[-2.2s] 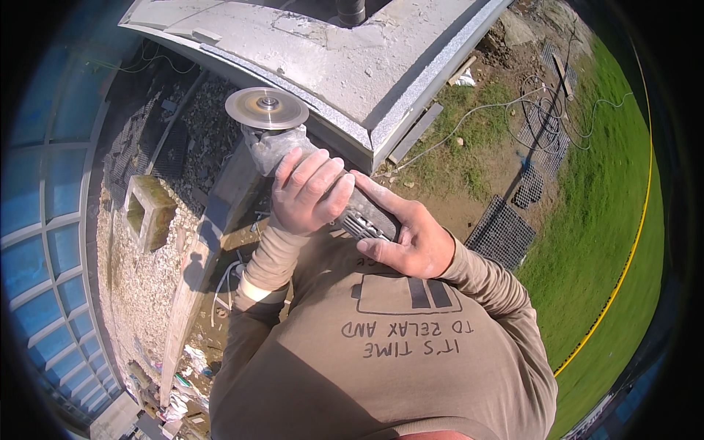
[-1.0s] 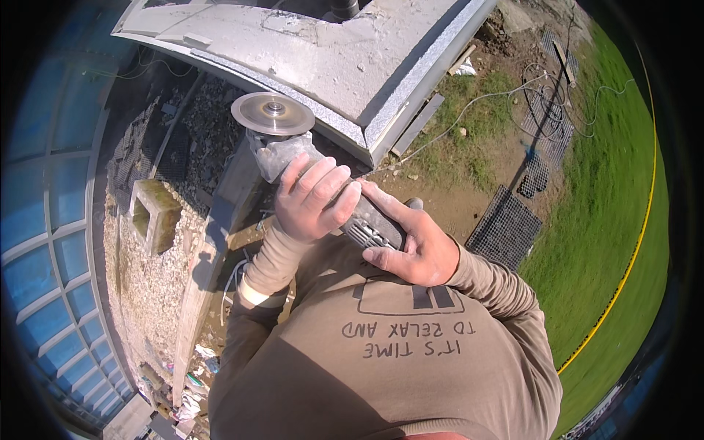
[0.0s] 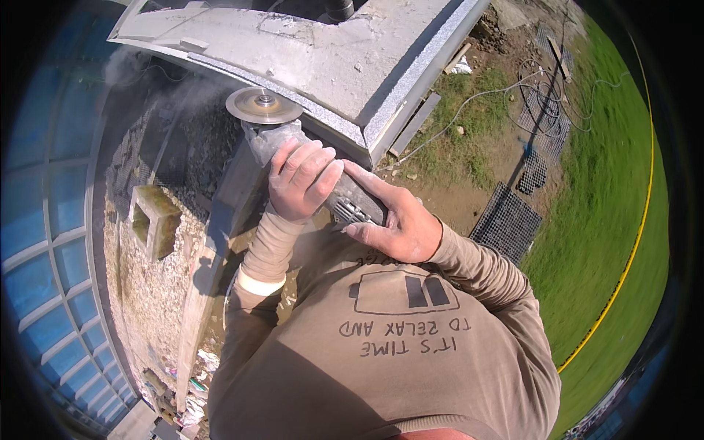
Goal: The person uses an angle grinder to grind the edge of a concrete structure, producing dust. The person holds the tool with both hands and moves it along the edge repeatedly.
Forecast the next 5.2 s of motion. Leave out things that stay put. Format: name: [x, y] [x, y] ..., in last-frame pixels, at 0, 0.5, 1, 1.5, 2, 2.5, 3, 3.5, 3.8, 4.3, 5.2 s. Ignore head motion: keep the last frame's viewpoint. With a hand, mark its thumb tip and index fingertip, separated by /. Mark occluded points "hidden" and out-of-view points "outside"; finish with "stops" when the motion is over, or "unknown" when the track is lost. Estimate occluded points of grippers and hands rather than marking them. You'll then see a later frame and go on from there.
dusty gray angle grinder: [283, 137] [294, 154] [281, 131] [295, 156] [287, 142] [288, 142] [297, 155] [285, 135] [291, 144] [294, 151] [299, 159]
left hand: [334, 173]/[339, 163] [352, 196]/[361, 186] [329, 165]/[333, 154] [352, 196]/[360, 187] [337, 179]/[345, 167] [338, 179]/[346, 169] [349, 194]/[360, 184] [332, 170]/[339, 157] [341, 182]/[350, 171] [347, 189]/[357, 180] [353, 196]/[363, 187]
right hand: [358, 233]/[349, 163] [380, 255]/[367, 182] [353, 220]/[341, 157] [378, 255]/[368, 180] [365, 235]/[354, 165] [367, 238]/[356, 168] [377, 255]/[368, 181] [358, 226]/[346, 157] [367, 242]/[357, 172] [372, 244]/[365, 173] [381, 257]/[372, 187]

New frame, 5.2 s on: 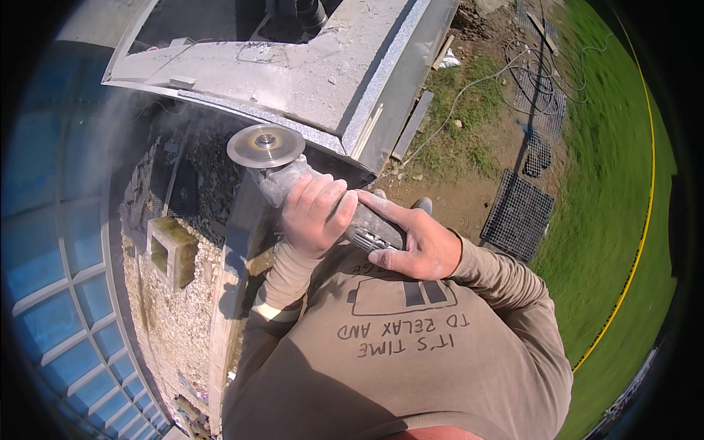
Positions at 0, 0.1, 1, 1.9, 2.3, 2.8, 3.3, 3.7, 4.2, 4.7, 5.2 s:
dusty gray angle grinder: [288, 177] [292, 181] [278, 159] [282, 163] [278, 156] [296, 181] [286, 169] [281, 160] [286, 169] [295, 179] [283, 162]
left hand: [346, 204]/[352, 194] [351, 210]/[358, 200] [331, 187]/[334, 174] [333, 193]/[338, 180] [328, 183]/[331, 170] [354, 212]/[361, 202] [340, 200]/[346, 189] [332, 193]/[335, 176] [339, 198]/[343, 187] [351, 210]/[359, 201] [333, 192]/[338, 178]
right hand: [377, 260]/[362, 193] [383, 265]/[367, 200] [358, 237]/[341, 176] [362, 241]/[345, 178] [355, 231]/[338, 171] [384, 268]/[368, 199] [371, 252]/[355, 186] [360, 241]/[342, 176] [369, 254]/[355, 187] [385, 267]/[369, 203] [363, 242]/[347, 177]

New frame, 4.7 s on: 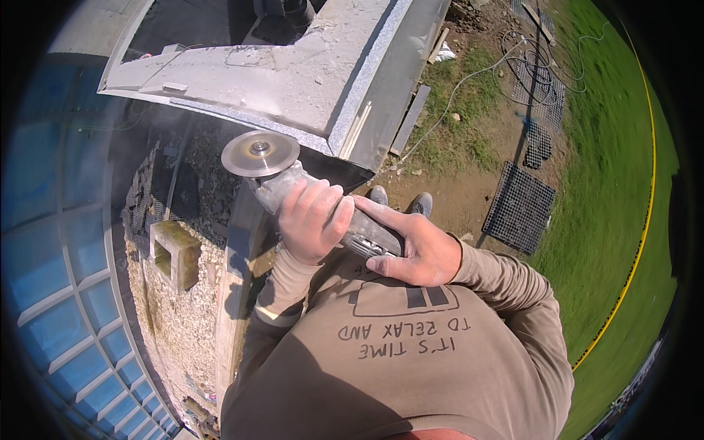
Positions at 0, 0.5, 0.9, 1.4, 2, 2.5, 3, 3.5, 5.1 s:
dusty gray angle grinder: [285, 181] [272, 165] [274, 166] [286, 179] [272, 160] [290, 186] [278, 169] [274, 165] [280, 174]
left hand: [343, 209]/[349, 201] [324, 192]/[328, 178] [326, 194]/[330, 181] [344, 208]/[350, 198] [321, 185]/[327, 171] [349, 215]/[357, 205] [332, 196]/[336, 183] [326, 190]/[332, 178] [331, 200]/[337, 189]
right hand: [377, 266]/[360, 202] [354, 242]/[337, 177] [356, 244]/[338, 180] [377, 264]/[358, 198] [349, 235]/[331, 175] [384, 269]/[365, 199] [361, 246]/[343, 180] [353, 241]/[338, 174] [364, 256]/[344, 189]

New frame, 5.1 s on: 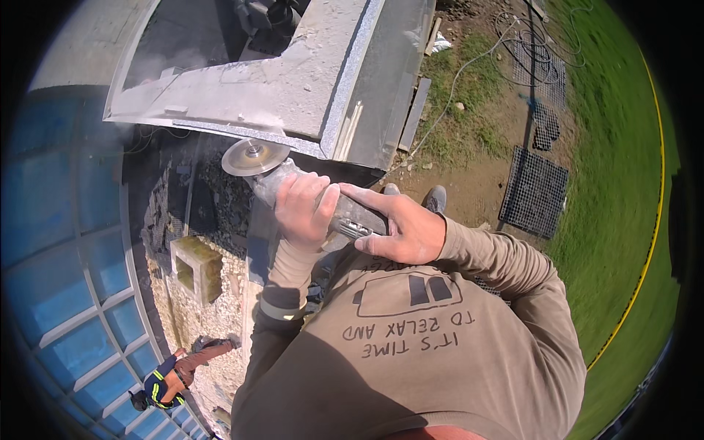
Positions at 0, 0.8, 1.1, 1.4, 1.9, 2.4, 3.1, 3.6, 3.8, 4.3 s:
dusty gray angle grinder: [279, 177] [285, 178] [279, 170] [279, 168] [295, 187] [283, 173] [297, 190] [291, 182] stops
left hand: [332, 197]/[335, 186] [340, 198]/[344, 188] [332, 190]/[335, 177] [332, 189]/[335, 177] [355, 209]/[360, 198] [339, 192]/[342, 181] [358, 211]/[363, 202] [350, 202]/[354, 191] [343, 194]/[346, 182] [348, 197]/[352, 188]
right hand: [365, 248]/[341, 185] [372, 247]/[353, 187] [362, 235]/[341, 175] [362, 236]/[342, 177] [392, 260]/[370, 193] [369, 240]/[349, 179] [395, 261]/[372, 196] [382, 250]/[362, 186] [376, 238]/[355, 183] [380, 245]/[360, 186]

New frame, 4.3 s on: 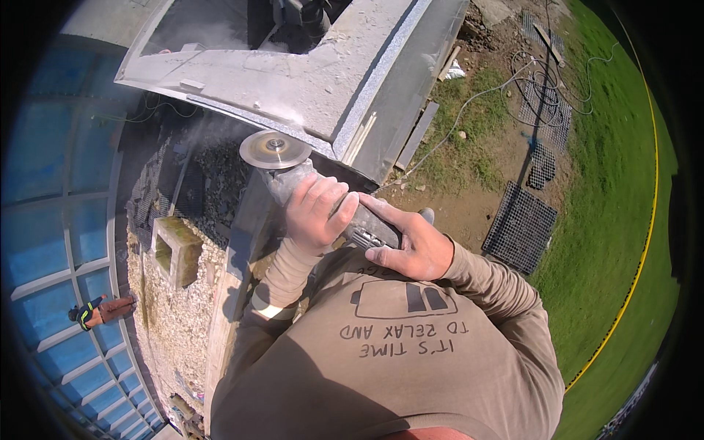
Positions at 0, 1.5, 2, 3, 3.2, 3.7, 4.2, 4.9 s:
dusty gray angle grinder: [295, 177] [303, 188] [300, 184] [307, 190] [309, 193] [300, 175] [305, 183] [302, 174]
left hand: [348, 205]/[354, 197] [358, 218]/[365, 209] [355, 213]/[362, 203] [362, 219]/[370, 209] [365, 221]/[373, 213] [350, 205]/[356, 195] [353, 210]/[361, 202] [351, 204]/[358, 193]
right hand: [373, 256]/[362, 197] [389, 270]/[376, 206] [385, 264]/[373, 203] [393, 270]/[380, 211] [393, 271]/[381, 207] [376, 250]/[364, 193] [383, 262]/[370, 203] [378, 252]/[368, 191]

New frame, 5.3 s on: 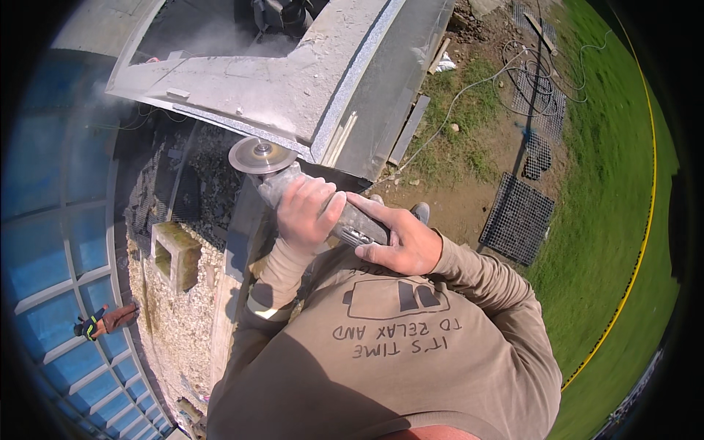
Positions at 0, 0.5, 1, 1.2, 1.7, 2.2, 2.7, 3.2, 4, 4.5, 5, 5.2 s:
dusty gray angle grinder: [285, 179] [294, 197] [286, 180] [286, 178] [288, 187] [296, 196] [298, 199] [289, 186] stops
left hand: [336, 204]/[341, 195] [349, 223]/[358, 214] [338, 206]/[342, 196] [336, 204]/[341, 194] [339, 211]/[347, 204] [348, 223]/[356, 215] [351, 228]/[360, 220] [340, 212]/[347, 203] [341, 213]/[349, 206] [345, 217]/[353, 212] [343, 220]/[353, 213] [341, 216]/[348, 209]
right hand: [364, 253]/[350, 194] [381, 272]/[365, 209] [364, 253]/[351, 196] [362, 251]/[349, 191] [370, 264]/[356, 204] [383, 274]/[364, 215] [385, 279]/[368, 216] [371, 264]/[357, 209] stops

